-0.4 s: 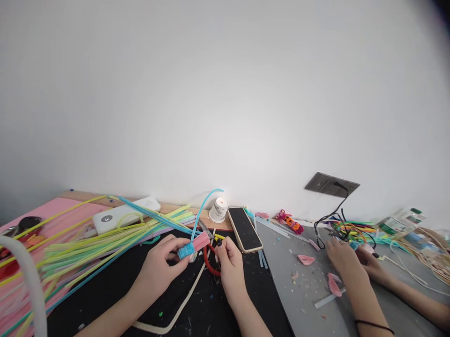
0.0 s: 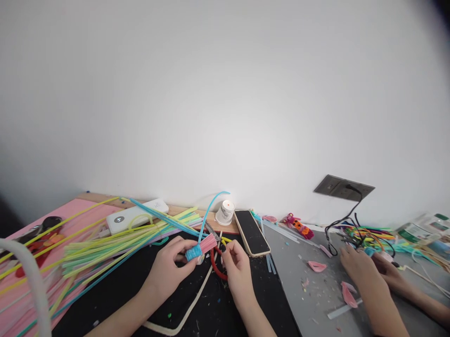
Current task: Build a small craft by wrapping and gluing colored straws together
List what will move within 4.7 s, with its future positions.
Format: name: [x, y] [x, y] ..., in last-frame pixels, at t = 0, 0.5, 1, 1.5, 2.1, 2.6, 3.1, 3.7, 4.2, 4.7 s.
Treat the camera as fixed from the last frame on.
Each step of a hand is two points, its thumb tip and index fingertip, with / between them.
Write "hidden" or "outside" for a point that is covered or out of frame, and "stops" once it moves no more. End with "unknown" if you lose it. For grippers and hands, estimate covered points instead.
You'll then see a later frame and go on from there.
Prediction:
right hand: [224, 247]/[227, 260] [221, 252]/[228, 262] [218, 255]/[227, 258] [221, 253]/[226, 262] [218, 254]/[226, 266] [219, 255]/[223, 258] [218, 252]/[227, 266] [222, 246]/[224, 252] unknown

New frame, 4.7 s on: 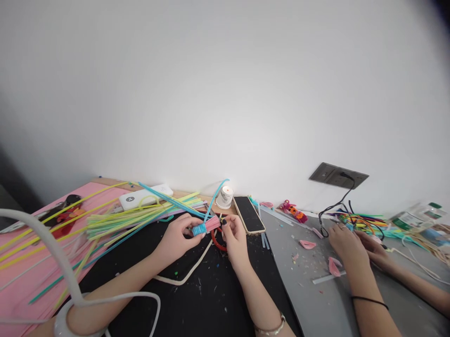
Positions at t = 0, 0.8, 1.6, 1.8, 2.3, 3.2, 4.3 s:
right hand: [224, 222]/[224, 222] [209, 235]/[215, 217] stops

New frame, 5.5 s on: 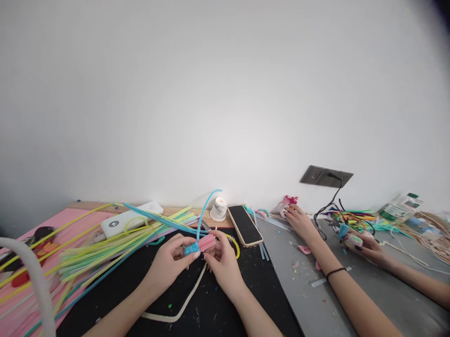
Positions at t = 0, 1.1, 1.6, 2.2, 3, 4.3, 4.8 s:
pink and blue wrapped straw craft: [199, 245] [195, 244] [201, 256] [196, 245] [194, 241] [201, 251] [201, 253]
left hand: [199, 252]/[200, 245] [192, 249]/[194, 243] [196, 261]/[203, 255] [193, 251]/[196, 245] [194, 246]/[192, 239] [202, 253]/[201, 248] [203, 261]/[203, 250]
right hand: [205, 256]/[208, 235] [214, 244]/[214, 255] [209, 246]/[209, 238] [210, 245]/[208, 252] [202, 250]/[200, 258] [212, 246]/[211, 244] [214, 243]/[213, 244]

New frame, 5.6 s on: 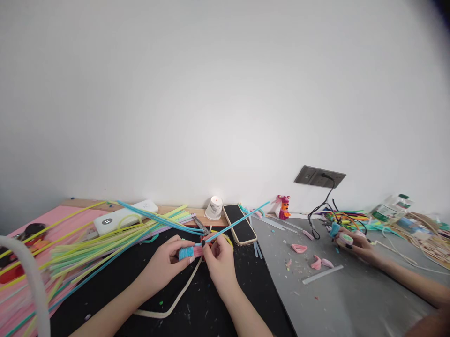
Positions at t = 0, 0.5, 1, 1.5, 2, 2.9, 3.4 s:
pink and blue wrapped straw craft: [194, 252] [194, 251] [188, 237] [190, 238] [197, 249] stops
left hand: [194, 255]/[197, 248] [195, 255]/[198, 247] [189, 241]/[189, 233] [190, 242]/[191, 232] [196, 256]/[204, 242] [192, 253]/[197, 246] [192, 253]/[196, 247]
right hand: [206, 245]/[203, 242] [212, 238]/[211, 234] [252, 223]/[256, 216] [241, 223]/[241, 217] [205, 240]/[203, 242] [206, 240]/[194, 252] [206, 240]/[194, 252]

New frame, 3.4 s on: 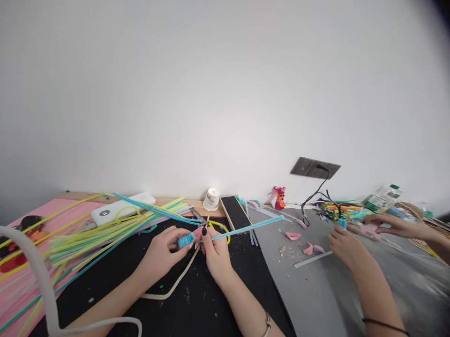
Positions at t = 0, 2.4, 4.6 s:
pink and blue wrapped straw craft: [193, 237] [185, 228] [197, 243]
pink hot glue gun: [366, 230] [264, 240] [222, 223]
left hand: [190, 242]/[193, 236] [186, 232]/[183, 226] [196, 248]/[194, 240]
right hand: [203, 229]/[192, 241] [273, 249]/[265, 232] [212, 232]/[207, 229]

